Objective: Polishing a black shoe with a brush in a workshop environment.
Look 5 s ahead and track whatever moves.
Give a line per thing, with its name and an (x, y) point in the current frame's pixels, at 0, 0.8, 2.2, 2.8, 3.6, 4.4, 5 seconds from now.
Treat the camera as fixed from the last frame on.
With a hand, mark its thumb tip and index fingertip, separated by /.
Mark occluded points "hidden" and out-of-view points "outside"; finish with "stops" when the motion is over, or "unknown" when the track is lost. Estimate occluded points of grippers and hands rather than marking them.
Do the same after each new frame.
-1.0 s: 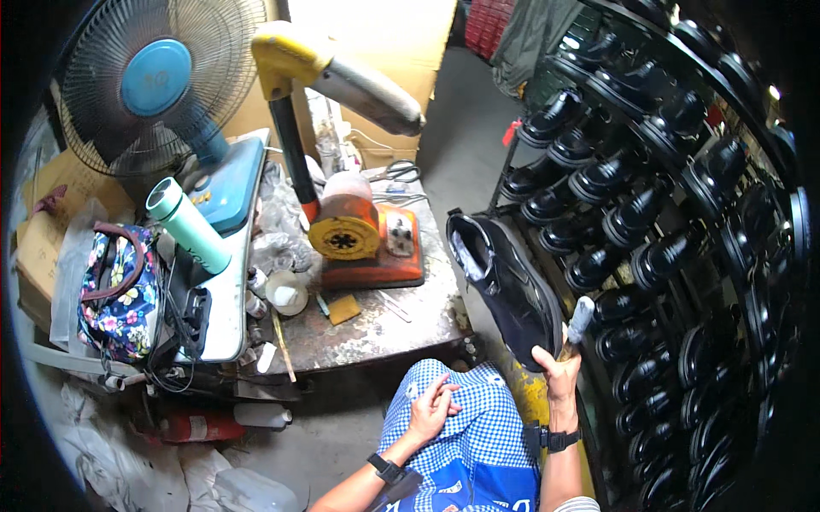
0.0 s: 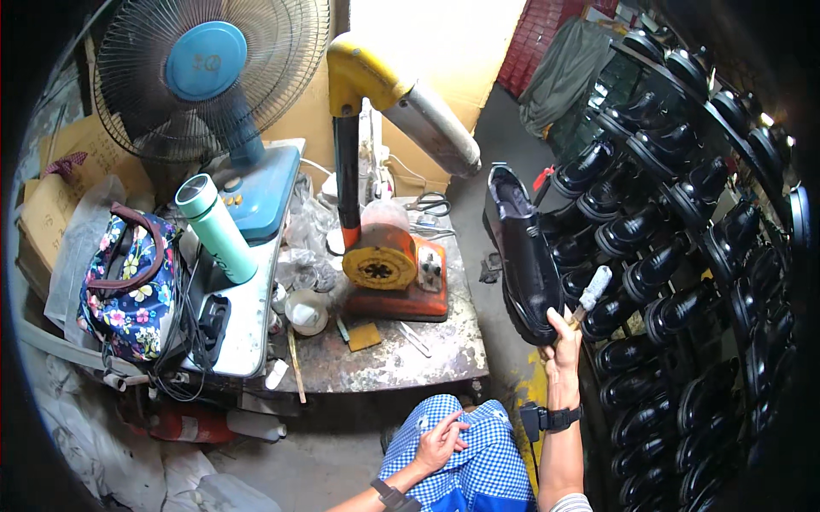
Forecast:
black shoe: (527, 260) (668, 405) (666, 427) (592, 409) (498, 448) (680, 429) (698, 397)
small brush with pale handle: (589, 296) (649, 470) (639, 485) (617, 472) (575, 465) (652, 494) (696, 432)
left hand: (459, 429)/(461, 413) (451, 423)/(455, 411) (445, 421)/(452, 416) (467, 419)/(472, 413) (450, 399)/(477, 404) (452, 422)/(460, 420) (451, 429)/(458, 428)
right hand: (554, 313)/(552, 304) (635, 458)/(623, 455) (632, 480)/(610, 470) (595, 485)/(559, 484) (535, 494)/(562, 452) (644, 481)/(627, 486) (691, 414)/(675, 420)

